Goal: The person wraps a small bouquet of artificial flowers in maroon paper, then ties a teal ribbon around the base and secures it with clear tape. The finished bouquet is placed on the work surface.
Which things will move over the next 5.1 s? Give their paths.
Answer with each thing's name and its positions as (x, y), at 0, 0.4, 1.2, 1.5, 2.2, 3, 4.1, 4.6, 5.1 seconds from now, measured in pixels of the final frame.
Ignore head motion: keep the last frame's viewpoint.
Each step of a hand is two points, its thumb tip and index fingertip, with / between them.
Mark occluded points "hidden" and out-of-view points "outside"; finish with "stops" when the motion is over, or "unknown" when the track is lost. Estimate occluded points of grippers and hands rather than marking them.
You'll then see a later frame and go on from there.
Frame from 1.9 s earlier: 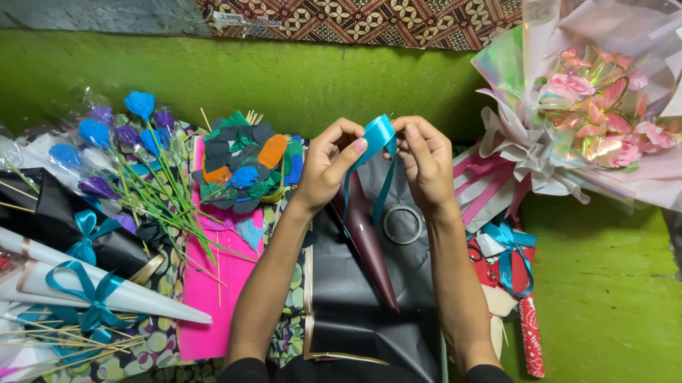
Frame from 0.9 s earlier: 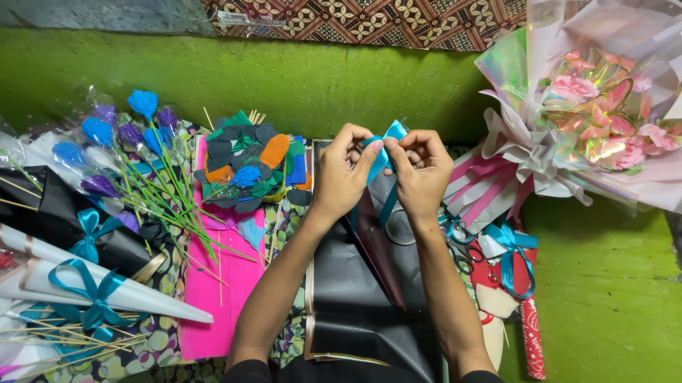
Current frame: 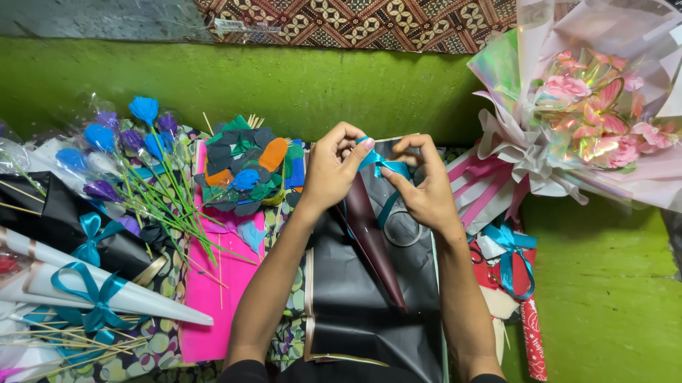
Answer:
teal satin ribbon: (377, 161) (379, 162) (356, 200) (337, 230) (348, 220) (338, 220) (341, 225) (342, 228) (345, 229)
small bouquet in maroon paper cone: (364, 226) (364, 226) (364, 226) (364, 226) (322, 210) (324, 212) (323, 207) (329, 209) (329, 211)
left hand: (368, 140)/(366, 143) (370, 146)/(368, 147) (252, 197)/(248, 197) (231, 236)/(225, 231) (329, 228)/(330, 218) (299, 213)/(308, 212) (327, 211)/(319, 218) (321, 211)/(314, 212) (338, 219)/(332, 219)
right hand: (388, 168)/(398, 147) (378, 174)/(381, 156) (460, 136)/(458, 141) (434, 161)/(435, 161) (360, 231)/(365, 204) (386, 223)/(383, 222) (368, 232)/(363, 228) (377, 236)/(374, 240) (360, 234)/(361, 240)

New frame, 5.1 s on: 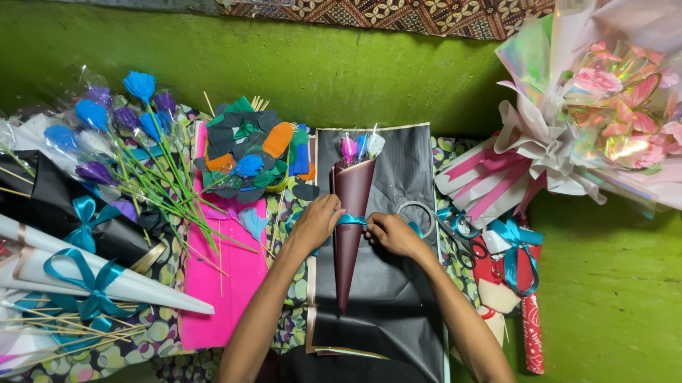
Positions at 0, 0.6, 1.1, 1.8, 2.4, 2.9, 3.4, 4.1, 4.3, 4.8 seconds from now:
small bouquet in maroon paper cone: (351, 211) (355, 213) (356, 211) (362, 207) (362, 212) (363, 209) (365, 208) (366, 211) stops
left hand: (344, 211)/(338, 210) (347, 209)/(336, 210) (349, 207)/(338, 210) (353, 216)/(341, 216) (354, 204)/(350, 216) (354, 206)/(347, 197) (353, 208)/(354, 195) (350, 208)/(354, 207) stops
right hand: (365, 226)/(366, 232) (371, 228)/(381, 241) (372, 225)/(379, 235) (358, 210)/(352, 215) (358, 213)/(356, 206) (355, 226)/(347, 205) (354, 214)/(346, 205) (368, 210)/(356, 211) (361, 213)/(360, 205) (355, 215)/(356, 218)

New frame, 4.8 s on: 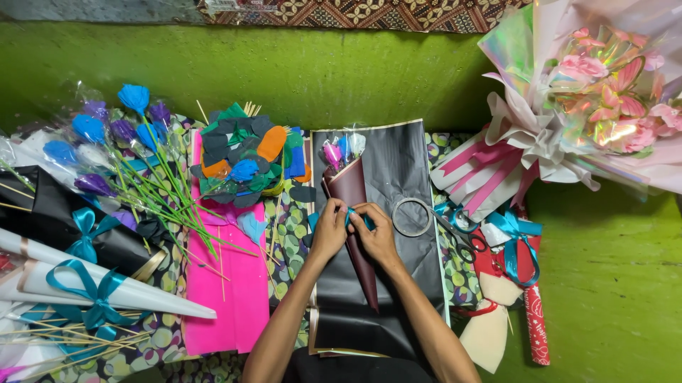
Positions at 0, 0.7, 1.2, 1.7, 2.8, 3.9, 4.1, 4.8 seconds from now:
small bouquet in maroon paper cone: (352, 206) (352, 206) (357, 206) (356, 206) (358, 209) (362, 208) stops
left hand: (343, 208)/(347, 209) (355, 222)/(361, 221) (355, 216)/(355, 216) (358, 211)/(362, 212) (337, 204)/(337, 206) (348, 205)/(348, 203) (343, 203)/(342, 204) (342, 205)/(345, 203)
right hand: (351, 213)/(352, 216) (358, 212)/(366, 206) (361, 224)/(360, 216) (356, 237)/(360, 230) (380, 221)/(381, 223) (374, 232)/(377, 233) (374, 235)/(377, 236) (379, 234)/(377, 231)

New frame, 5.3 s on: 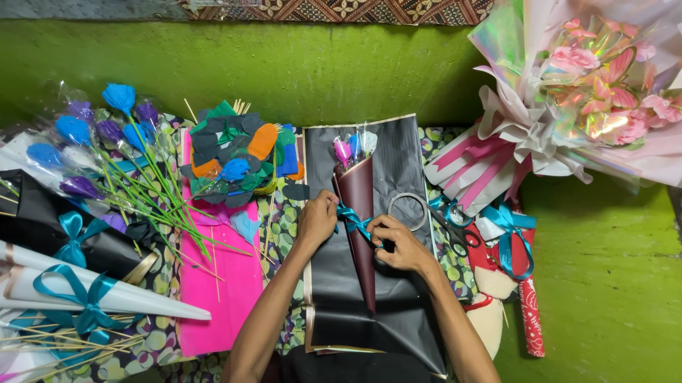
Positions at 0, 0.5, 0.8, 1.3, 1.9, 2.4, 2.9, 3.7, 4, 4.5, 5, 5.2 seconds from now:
teal satin ribbon: (355, 220) (358, 220) (359, 220) (357, 221) (359, 226) (363, 219) (372, 220) (362, 224) (360, 224) (357, 223) (353, 223) (351, 221)
left hand: (332, 203)/(335, 204) (337, 205)/(337, 206) (345, 208)/(341, 209) (341, 204)/(341, 206) (343, 219)/(338, 220) (364, 228)/(359, 214) (358, 231)/(368, 220) (342, 229)/(345, 219) (337, 227)/(336, 218) (352, 249)/(347, 243) (333, 241)/(341, 242) (335, 227)/(333, 229)
right hand: (374, 251)/(381, 247) (371, 247)/(376, 237) (373, 246)/(376, 238) (375, 247)/(378, 244) (373, 234)/(373, 227) (374, 230)/(371, 224) (376, 222)/(382, 213) (367, 231)/(376, 218) (366, 234)/(375, 235) (367, 229)/(366, 229) (349, 231)/(365, 233) (357, 231)/(366, 232)

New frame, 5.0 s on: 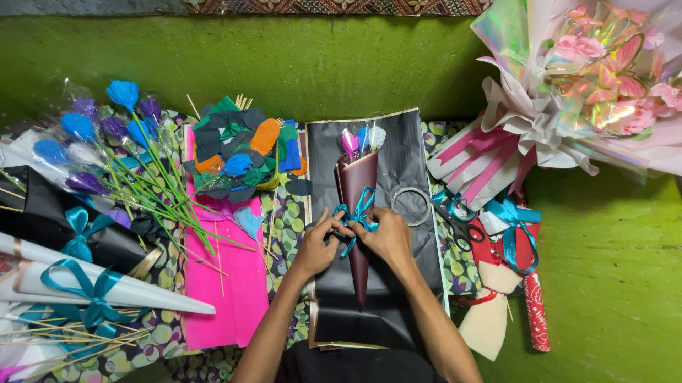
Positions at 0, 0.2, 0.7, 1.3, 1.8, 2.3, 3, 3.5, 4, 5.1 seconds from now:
teal satin ribbon: (355, 218) (353, 214) (347, 200) (348, 194) (347, 196) (342, 196) (348, 194) (342, 198) stops
small bouquet in maroon paper cone: (358, 204) (357, 203) (351, 195) stops
left hand: (336, 236)/(343, 236) (338, 222)/(335, 224) (341, 216)/(345, 212) (341, 217)/(344, 221) (337, 214)/(339, 207) (338, 209)/(341, 202) (348, 213)/(345, 201) (345, 225)/(333, 214) (343, 221)/(343, 215) (333, 222)/(333, 213)
right hand: (352, 226)/(367, 228) (359, 226)/(368, 228) (354, 214)/(369, 213) (350, 216)/(361, 208) (351, 219)/(360, 214) (351, 217)/(351, 204) (349, 216)/(355, 215) (351, 218)/(352, 216) (352, 216)/(350, 207) (348, 218)/(352, 217)

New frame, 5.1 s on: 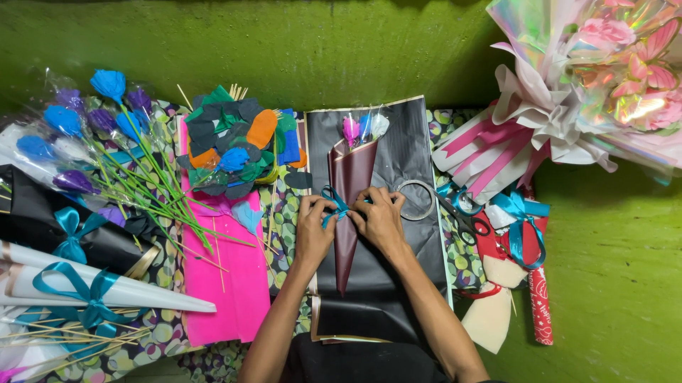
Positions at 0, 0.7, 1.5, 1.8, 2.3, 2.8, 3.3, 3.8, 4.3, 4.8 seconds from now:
teal satin ribbon: (342, 209) (347, 216) (351, 226) stops
roll of clear tape: (415, 199) (415, 199) (416, 199) (404, 191) (388, 192) (384, 197) (401, 218) (404, 231) (401, 235) (406, 231)
left hand: (335, 217)/(335, 208) (339, 221)/(338, 215) (313, 199)/(314, 198) (346, 197)/(346, 192) (381, 200)/(387, 188) (380, 201)/(389, 200) (391, 228)/(400, 230) (398, 242)/(418, 235) (391, 246)/(415, 237) (396, 244)/(412, 243)
right hand: (350, 213)/(355, 212) (350, 213)/(351, 210) (392, 212)/(402, 205) (390, 204)/(398, 204) (379, 222)/(382, 219) (379, 226)/(382, 223) (423, 232)/(419, 204) (425, 191)/(413, 216) (414, 193)/(413, 221) (424, 188)/(412, 217)

